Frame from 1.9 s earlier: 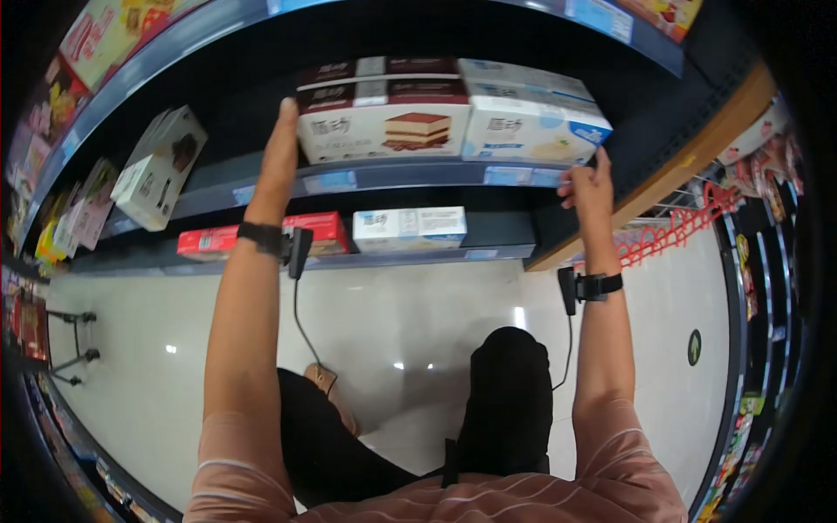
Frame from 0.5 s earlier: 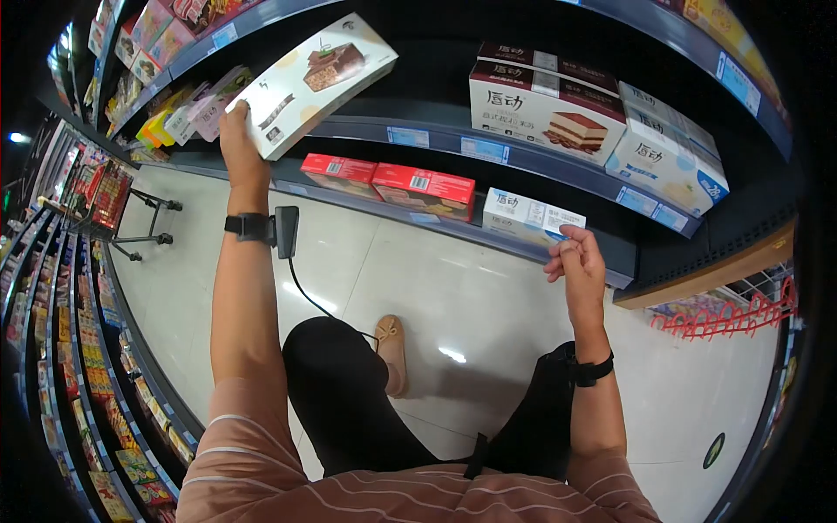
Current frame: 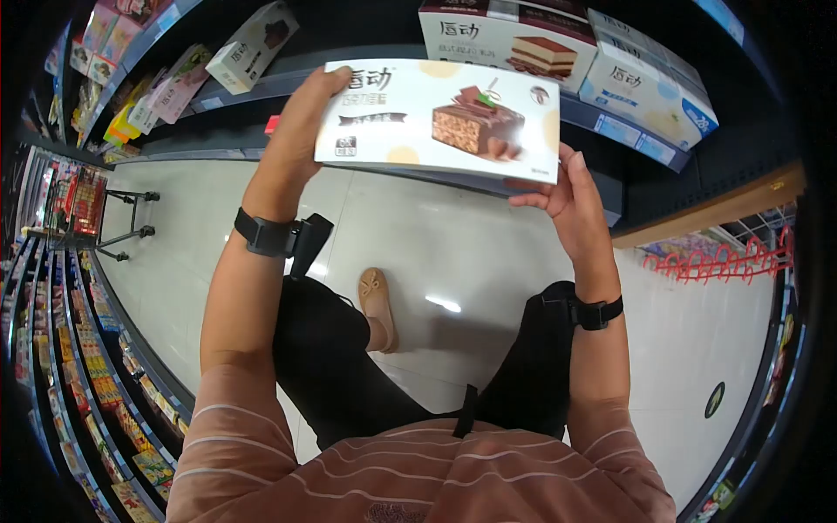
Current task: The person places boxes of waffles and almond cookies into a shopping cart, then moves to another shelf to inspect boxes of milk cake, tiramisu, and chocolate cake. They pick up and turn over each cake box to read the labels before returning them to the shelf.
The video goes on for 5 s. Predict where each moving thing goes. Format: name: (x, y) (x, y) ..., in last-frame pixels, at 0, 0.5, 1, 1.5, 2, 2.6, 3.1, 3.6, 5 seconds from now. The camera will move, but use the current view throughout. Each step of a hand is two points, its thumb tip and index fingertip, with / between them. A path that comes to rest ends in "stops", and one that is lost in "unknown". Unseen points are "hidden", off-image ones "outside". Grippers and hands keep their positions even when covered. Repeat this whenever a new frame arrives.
white chocolate cake box: (439, 118) (478, 153) (506, 154) (502, 158) (504, 152) (512, 152) (532, 159) (545, 169) (546, 158)
left hand: (345, 72)/(367, 72) (399, 90)/(417, 105) (449, 154)/(414, 104) (443, 151)/(412, 106) (436, 146)/(423, 110) (451, 144)/(434, 103) (467, 127)/(442, 90) (471, 97)/(445, 57) (473, 106)/(475, 106)
right hand: (577, 151)/(533, 139) (571, 188)/(545, 175) (581, 199)/(565, 181) (577, 205)/(564, 184) (579, 200)/(566, 180) (585, 203)/(573, 182) (596, 210)/(584, 190) (607, 216)/(595, 200) (612, 209)/(598, 191)

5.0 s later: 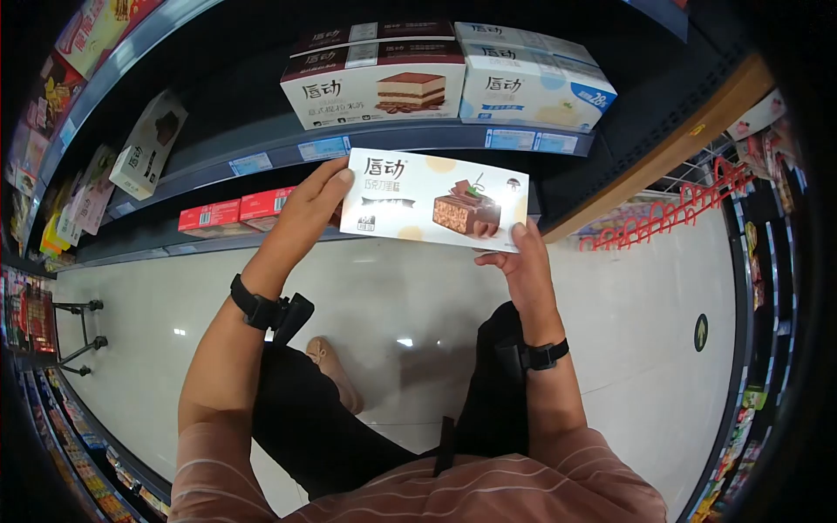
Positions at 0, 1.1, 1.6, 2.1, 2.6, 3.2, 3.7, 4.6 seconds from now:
white chocolate cake box: (435, 199) (430, 198) (430, 201) (427, 202) (408, 211) stops
left hand: (348, 171)/(354, 166) (343, 174)/(347, 164) (350, 183)/(352, 165) (371, 215)/(352, 164) (351, 212)/(321, 174) (350, 211)/(322, 172) (347, 211)/(319, 171) (345, 204)/(322, 173)
right hand: (519, 225)/(501, 209) (518, 218)/(496, 203) (516, 223)/(494, 211) (506, 225)/(488, 210) (480, 238)/(467, 225) stops

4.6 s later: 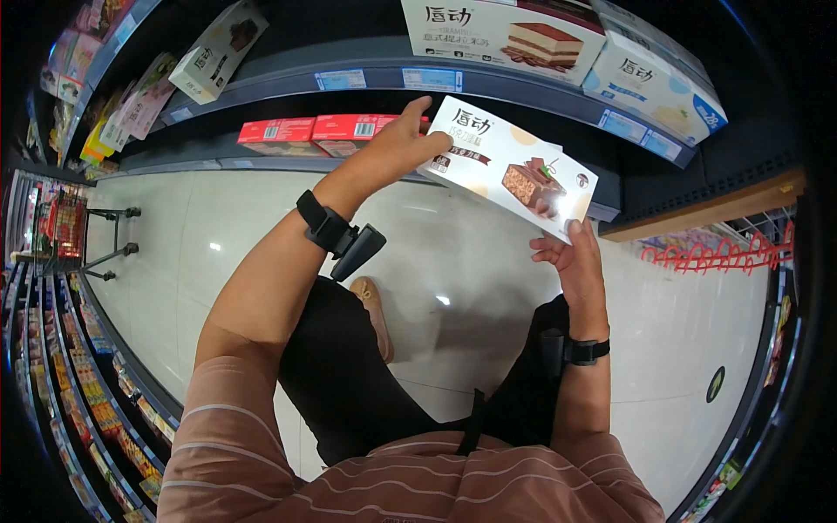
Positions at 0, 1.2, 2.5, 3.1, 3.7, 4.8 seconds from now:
white chocolate cake box: (511, 166) (514, 162) (500, 155) (494, 156) (483, 154) (487, 156)
left hand: (449, 142)/(421, 105) (450, 133)/(421, 105) (435, 127)/(413, 106) (428, 128)/(407, 111) (414, 129)/(398, 113) (421, 128)/(409, 115)
right hand: (576, 219)/(559, 203) (584, 216)/(564, 204) (574, 205)/(554, 195) (570, 203)/(549, 195) stops

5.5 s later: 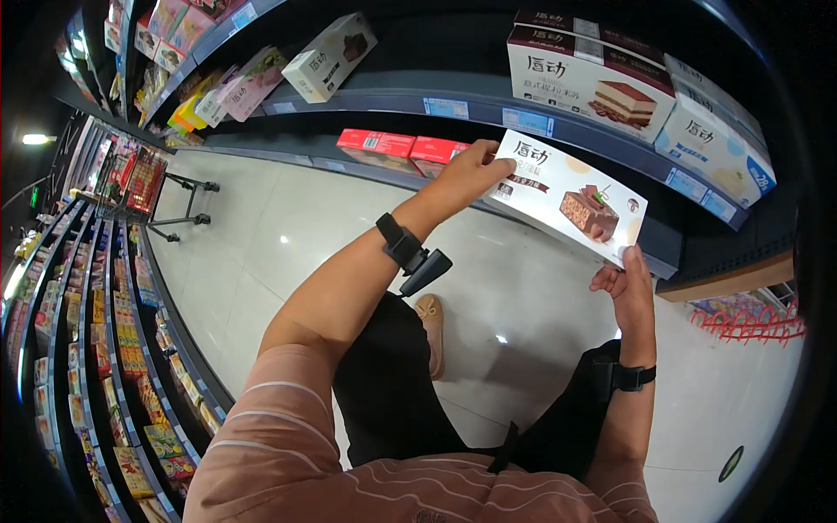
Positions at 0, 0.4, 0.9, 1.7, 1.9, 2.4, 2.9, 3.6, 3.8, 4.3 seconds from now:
white chocolate cake box: (568, 197) (567, 199) (569, 199) (572, 201) (575, 203) (588, 200) (618, 201) stops
left hand: (513, 164)/(499, 151) (514, 165)/(501, 154) (517, 165)/(502, 155) (517, 164)/(509, 154) (515, 162)/(509, 156) (522, 161)/(521, 154) (552, 162)/(547, 156) (551, 154)/(548, 153) (550, 154)/(548, 155) (556, 151)/(530, 122)
right hand: (633, 245)/(612, 243) (634, 245)/(611, 241) (634, 248)/(613, 243) (634, 251)/(619, 233) (641, 251)/(623, 231) (654, 251)/(637, 230) (689, 253)/(663, 240) (690, 249)/(662, 242) stops

